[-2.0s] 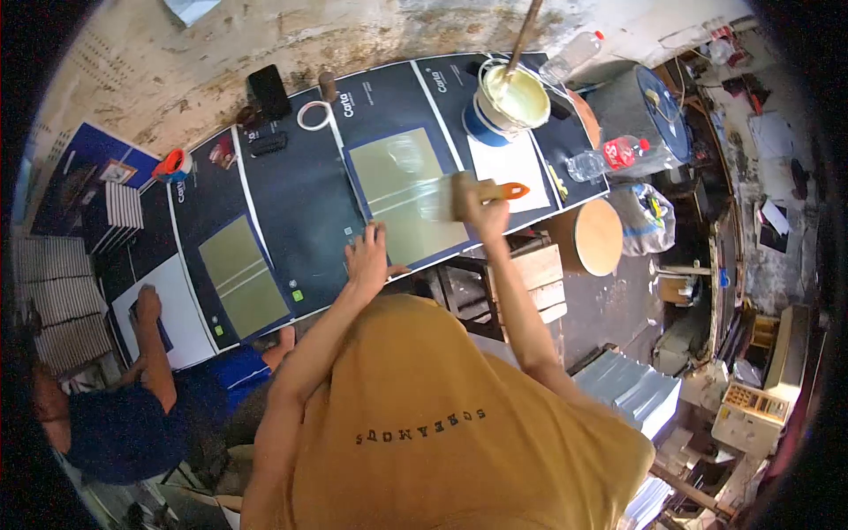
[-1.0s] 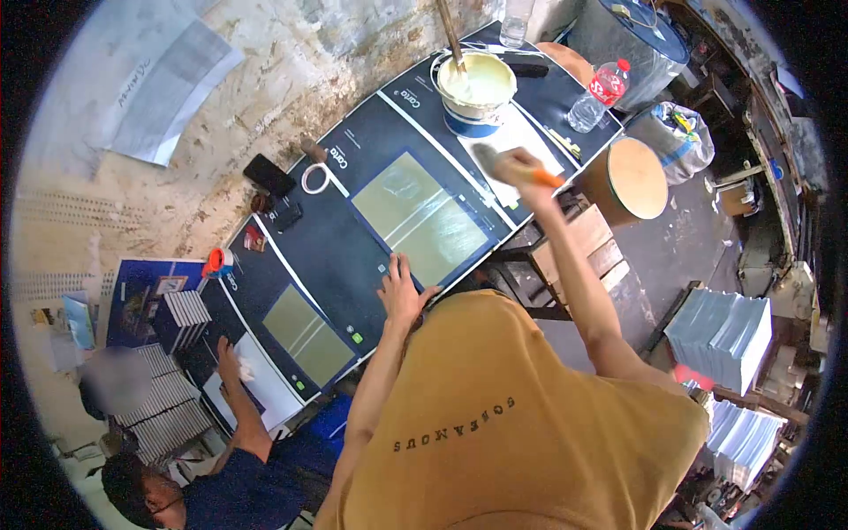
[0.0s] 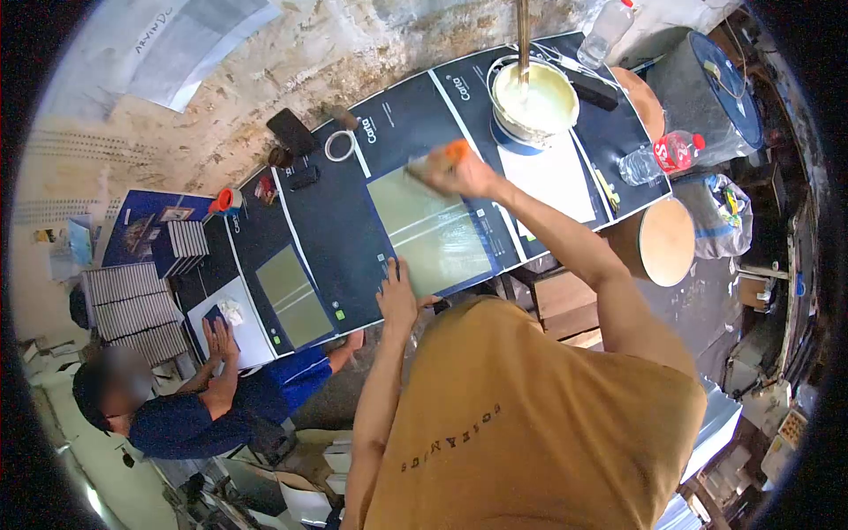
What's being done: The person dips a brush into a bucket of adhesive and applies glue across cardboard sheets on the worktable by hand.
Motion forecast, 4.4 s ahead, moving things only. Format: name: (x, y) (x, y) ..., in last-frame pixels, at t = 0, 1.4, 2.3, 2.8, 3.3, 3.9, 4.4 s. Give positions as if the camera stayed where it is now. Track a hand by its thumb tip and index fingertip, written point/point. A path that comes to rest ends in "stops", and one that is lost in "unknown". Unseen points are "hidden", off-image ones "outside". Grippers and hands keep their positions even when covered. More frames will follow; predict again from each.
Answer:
wide glue brush with orange handle tip: (436, 162) (342, 135) (426, 140) (458, 123) (455, 159) (458, 216) (493, 243)
right hand: (425, 178)/(432, 167) (349, 165)/(356, 150) (418, 152)/(433, 143) (440, 123)/(454, 116) (442, 166)/(450, 166) (449, 209)/(464, 213) (483, 234)/(497, 243)

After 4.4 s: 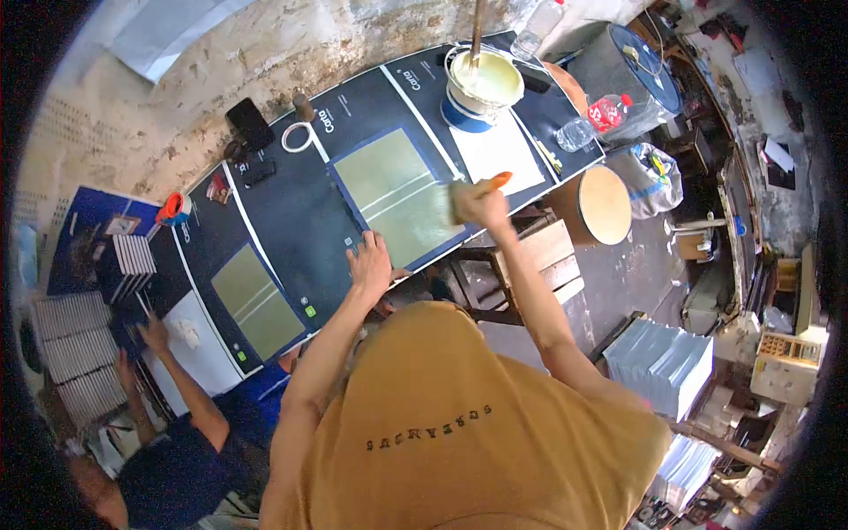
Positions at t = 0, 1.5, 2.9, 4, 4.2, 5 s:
wide glue brush with orange handle tip: (470, 196) (371, 189) (349, 227) (384, 241) (374, 266) (409, 281)
left hand: (407, 271)/(373, 234) (412, 130)/(386, 154) (420, 121)/(398, 147) (411, 147)/(389, 142) (410, 149)/(390, 146) (407, 151)/(389, 154)
right hand: (462, 187)/(472, 198) (375, 200)/(366, 186) (360, 230)/(346, 221) (388, 246)/(378, 233) (382, 272)/(371, 256) (413, 294)/(400, 279)

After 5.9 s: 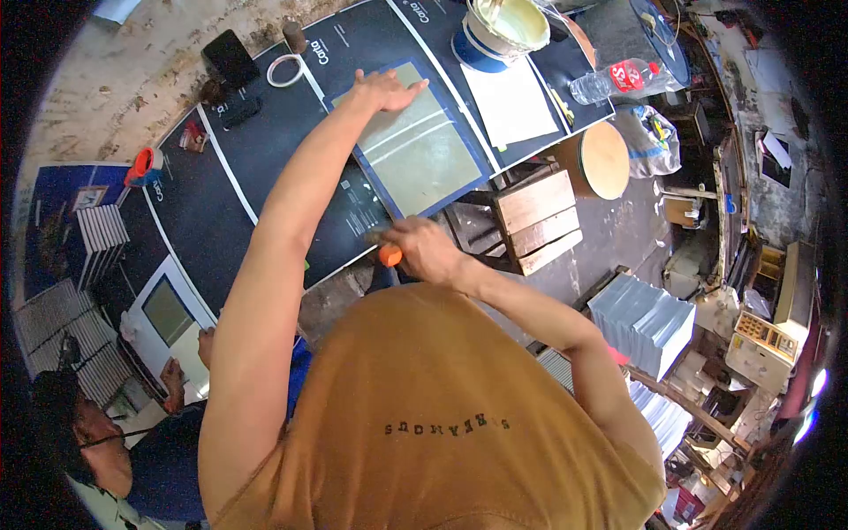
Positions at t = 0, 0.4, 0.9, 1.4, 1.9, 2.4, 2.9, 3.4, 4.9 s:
wide glue brush with orange handle tip: (386, 246) (418, 250) (469, 229) (478, 218) (464, 158) (493, 164) (513, 193) (538, 169) (513, 129)
left hand: (425, 84)/(398, 85) (423, 84)/(397, 85) (427, 84)/(400, 81) (421, 84)/(404, 82) (422, 78)/(403, 77) (422, 80)/(404, 77) (425, 80)/(398, 79) (411, 218)/(404, 198) (414, 235)/(411, 210)
right hand: (402, 249)/(385, 237) (428, 252)/(414, 239) (476, 229)/(458, 220) (482, 220)/(464, 209) (470, 170)/(459, 157) (495, 172)/(486, 165) (522, 202)/(514, 190) (535, 161)/(542, 163) (507, 118)/(510, 139)

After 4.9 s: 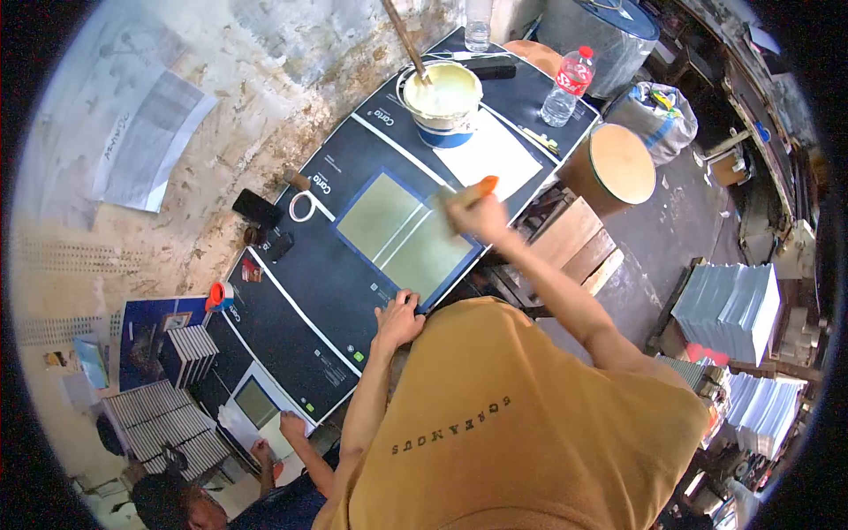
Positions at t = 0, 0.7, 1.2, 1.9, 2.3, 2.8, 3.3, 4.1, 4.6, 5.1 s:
wide glue brush with orange handle tip: (461, 204) (416, 175) (367, 150) (322, 221) (358, 238) (362, 226) (412, 182) (384, 223) (490, 141) (475, 172)
left hand: (419, 318)/(415, 298) (419, 315)/(416, 298) (429, 303)/(414, 296) (432, 295)/(410, 295) (431, 282)/(408, 290) (431, 283)/(409, 289) (431, 284)/(408, 290) (433, 283)/(406, 287) (393, 276)/(380, 284) (360, 270)/(352, 271)
right hand: (448, 198)/(465, 213) (408, 181)/(421, 180) (359, 159)/(375, 149) (319, 226)/(322, 211) (363, 243)/(360, 235) (370, 237)/(363, 228) (419, 190)/(409, 183) (380, 231)/(387, 221) (484, 137)/(490, 136) (471, 166)/(478, 165)

